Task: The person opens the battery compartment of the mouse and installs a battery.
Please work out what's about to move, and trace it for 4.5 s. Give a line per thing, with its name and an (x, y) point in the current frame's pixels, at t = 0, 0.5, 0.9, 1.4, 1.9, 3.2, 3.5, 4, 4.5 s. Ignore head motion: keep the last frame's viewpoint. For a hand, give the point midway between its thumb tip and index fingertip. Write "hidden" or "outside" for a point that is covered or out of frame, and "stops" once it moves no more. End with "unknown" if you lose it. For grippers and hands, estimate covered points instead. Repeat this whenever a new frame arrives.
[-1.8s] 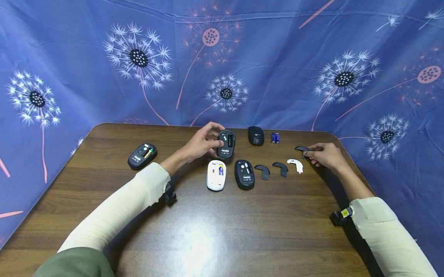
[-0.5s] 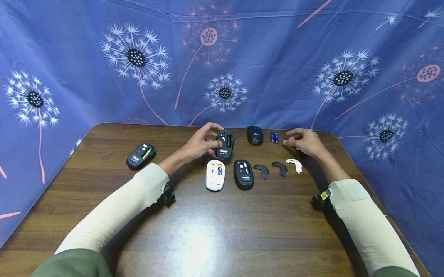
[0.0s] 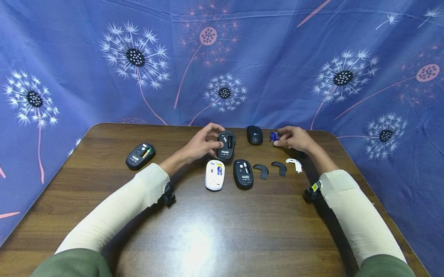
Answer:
blue AA battery: (276, 137) (276, 136) (280, 135) (287, 133) (288, 135) (260, 136) (251, 136) (241, 134) (234, 133)
right hand: (281, 137) (279, 137) (284, 134) (293, 132) (294, 135) (262, 135) (253, 136) (242, 134) (235, 133)

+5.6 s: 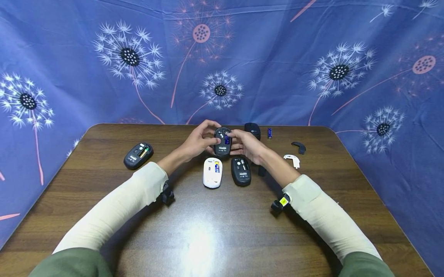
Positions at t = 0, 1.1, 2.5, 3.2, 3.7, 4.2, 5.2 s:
black wireless mouse: (222, 142) (223, 138) (202, 149) (190, 158) (185, 166) (182, 167) (177, 172)
blue AA battery: (228, 139) (228, 137) (205, 146) (197, 155) (194, 161) stops
left hand: (224, 134) (224, 131) (200, 140) (193, 149) (191, 155) (191, 155) (210, 138)
right hand: (230, 134) (229, 132) (208, 140) (200, 148) (197, 155) (198, 155) (218, 147)

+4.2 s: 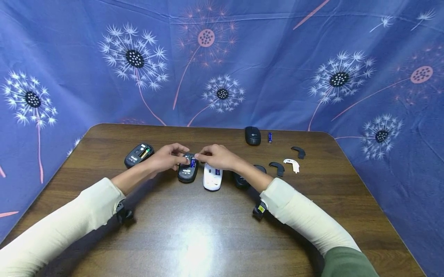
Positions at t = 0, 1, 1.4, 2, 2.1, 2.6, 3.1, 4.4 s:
left hand: (192, 157) (212, 141) (218, 139) (230, 137) (234, 137) (249, 139) (255, 138) (247, 133)
right hand: (199, 157) (219, 149) (232, 144) (251, 136) (253, 136) (260, 138) (263, 136) (253, 129)

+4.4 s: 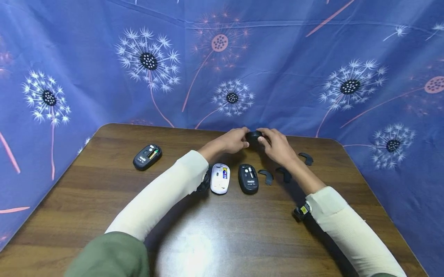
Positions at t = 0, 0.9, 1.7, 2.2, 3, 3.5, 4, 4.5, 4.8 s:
black wireless mouse: (253, 138) (242, 138) (241, 139) (241, 141) (236, 143) (235, 143) stops
curved black battery cover: hidden hidden (242, 129) (242, 131) (257, 125) (256, 153) (256, 157) stops
left hand: (255, 138) (246, 134) (244, 131) (244, 134) (240, 135) (239, 136) stops
right hand: (262, 133) (253, 130) (247, 132) (247, 133) (261, 127) (261, 154) (263, 158) (277, 149) (283, 145)

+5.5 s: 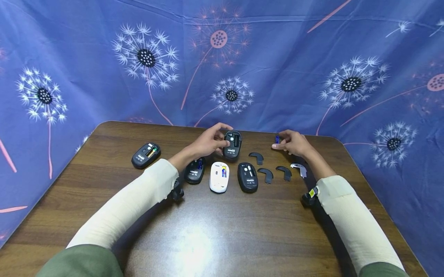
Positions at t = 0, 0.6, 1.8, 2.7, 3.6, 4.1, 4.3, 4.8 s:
blue AA battery: (277, 139) (278, 140) (267, 136) (255, 137) (239, 140) stops
right hand: (281, 140) (279, 139) (269, 137) (257, 137) (241, 139) stops

